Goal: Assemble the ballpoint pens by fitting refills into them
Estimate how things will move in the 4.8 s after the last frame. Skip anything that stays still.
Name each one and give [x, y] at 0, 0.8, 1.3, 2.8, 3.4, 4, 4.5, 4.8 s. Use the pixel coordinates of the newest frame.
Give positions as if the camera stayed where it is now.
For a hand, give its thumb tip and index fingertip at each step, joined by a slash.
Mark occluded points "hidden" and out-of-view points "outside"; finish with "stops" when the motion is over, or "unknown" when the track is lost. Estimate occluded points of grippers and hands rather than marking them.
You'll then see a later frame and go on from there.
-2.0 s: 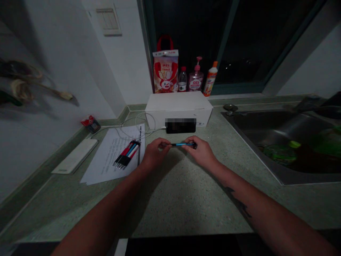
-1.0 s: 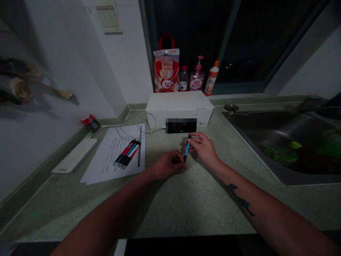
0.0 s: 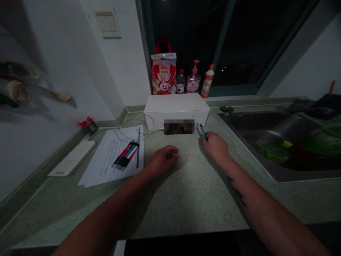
white pen barrel with black clip: [131, 151] [131, 151] hidden [179, 146] [178, 149] [180, 147] [178, 148] [178, 152]
left hand: [177, 156]/[178, 152] [174, 154]/[175, 150] [132, 146]/[131, 146] [169, 150]/[173, 150] [169, 151]/[172, 149] [169, 149]/[173, 148] [170, 148]/[173, 147] [172, 154]/[176, 152]
right hand: [203, 138]/[204, 136] [204, 139]/[205, 137] [201, 136]/[204, 134] [182, 145]/[183, 147] [180, 151]/[179, 153] [182, 149]/[181, 149] [181, 146]/[180, 155] [179, 154]/[182, 160]

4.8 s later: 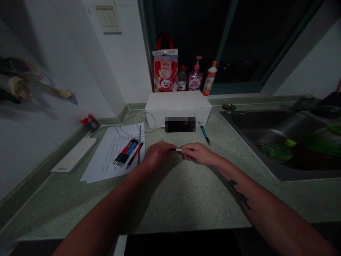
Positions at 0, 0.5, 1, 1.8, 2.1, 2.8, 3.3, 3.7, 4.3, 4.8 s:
white pen barrel with black clip: [180, 150] [183, 148] [181, 149] [184, 150] [184, 149] [185, 144] [190, 136] [187, 140] [183, 147] [189, 139]
black pen grip section: [172, 150] [170, 149] [172, 150] [173, 150] [173, 149] [168, 145] [172, 152] [177, 161] stops
thin pen refill: hidden hidden hidden hidden hidden [176, 145] [181, 134] [177, 141] [176, 148] [183, 154]
right hand: [180, 152]/[183, 158] [181, 150]/[178, 151] [180, 150]/[179, 154] [180, 152]/[178, 150] [180, 151]/[178, 150] [186, 144]/[184, 144] [191, 138]/[188, 136] [188, 141]/[184, 140] [183, 147]/[179, 147] [191, 140]/[185, 137]

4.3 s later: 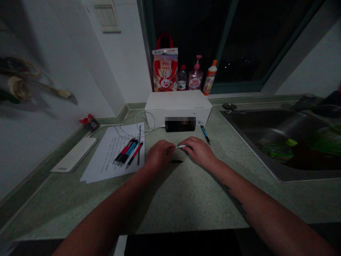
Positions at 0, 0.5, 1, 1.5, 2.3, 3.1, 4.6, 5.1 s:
white pen barrel with black clip: [183, 146] [189, 138] [182, 147] [180, 145] [185, 144] [183, 144] stops
thin pen refill: [175, 148] [183, 154] [182, 155] [182, 155] [182, 155] [182, 155] [178, 150] [177, 150]
left hand: [172, 148]/[174, 150] [174, 154]/[176, 156] [175, 145]/[176, 146] [174, 147]/[175, 145] [167, 148]/[172, 147] [172, 146]/[173, 148] [167, 149]/[169, 150] [171, 151]/[171, 151]
right hand: [183, 147]/[179, 147] [191, 139]/[185, 137] [180, 149]/[177, 148] [182, 146]/[181, 144] [189, 145]/[187, 143] [187, 144]/[185, 143] [188, 150]/[186, 151] [187, 149]/[186, 151]

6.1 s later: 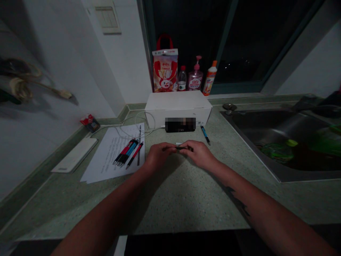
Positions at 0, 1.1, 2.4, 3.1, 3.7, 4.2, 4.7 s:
black pen grip section: [182, 148] [182, 148] [181, 157] [183, 148] [179, 147] [181, 147] [180, 150]
left hand: [174, 149]/[176, 149] [174, 149]/[176, 147] [162, 146]/[165, 148] [174, 150]/[175, 149] [174, 149]/[175, 148] [174, 149]/[175, 148] [175, 151]/[176, 151]
right hand: [181, 151]/[178, 149] [180, 149]/[179, 151] [181, 159]/[180, 158] [181, 151]/[181, 149] [181, 148]/[180, 148] [181, 149]/[181, 150] [182, 146]/[184, 156]

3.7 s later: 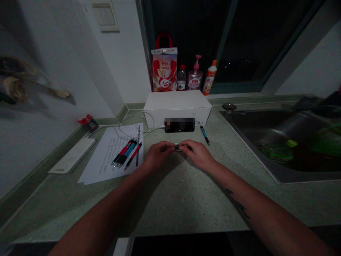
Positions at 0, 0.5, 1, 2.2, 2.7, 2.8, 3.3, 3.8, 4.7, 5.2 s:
black pen grip section: [178, 148] [180, 148] [179, 151] [182, 161] stops
thin pen refill: hidden hidden hidden [177, 151] [177, 153] [177, 153] [179, 155] [182, 156] stops
left hand: [173, 150]/[174, 148] [173, 150]/[174, 148] [174, 151]/[176, 151] [166, 149]/[167, 152] [170, 152]/[171, 154] [171, 152]/[172, 155] [174, 154]/[175, 157] [171, 147]/[172, 150] [167, 148]/[169, 149] [168, 144]/[168, 143]
right hand: [180, 149]/[179, 148] [180, 149]/[180, 151] [181, 147]/[183, 157] [186, 152]/[185, 154] [183, 152]/[183, 155] [183, 153]/[183, 155] [183, 154]/[183, 155] [185, 146]/[184, 145] [186, 146]/[184, 146] [183, 147]/[181, 146]

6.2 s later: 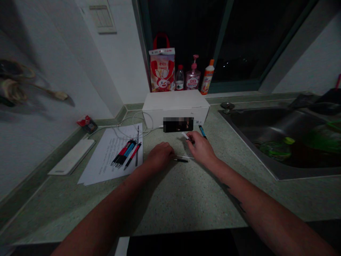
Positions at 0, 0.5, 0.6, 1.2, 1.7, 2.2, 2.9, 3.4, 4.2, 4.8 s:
white pen barrel with black clip: [187, 137] [189, 137] [189, 136] [186, 135] [186, 135] [180, 140] [179, 148] [178, 148] [181, 147] [182, 145]
black pen grip section: [182, 161] [182, 161] [182, 161] [182, 161] [179, 153] [165, 139] [170, 148] [169, 148] [171, 146] [172, 145]
thin pen refill: [183, 156] [175, 137] [176, 137] [179, 129] [179, 130] [172, 140] hidden hidden hidden hidden
left hand: [172, 154]/[173, 157] [162, 140]/[168, 140] [163, 141]/[168, 141] [168, 144]/[163, 130] [176, 154]/[178, 153] [163, 141]/[168, 137] [170, 150]/[175, 148] [170, 150]/[174, 149] [171, 147]/[170, 146] [169, 145]/[168, 143]
right hand: [188, 141]/[186, 137] [193, 139]/[189, 137] [193, 139]/[189, 137] [188, 142]/[183, 133] [191, 141]/[182, 131] [190, 146]/[178, 139] [182, 149]/[176, 148] [179, 149]/[176, 149] [179, 148]/[177, 148] [180, 147]/[178, 147]

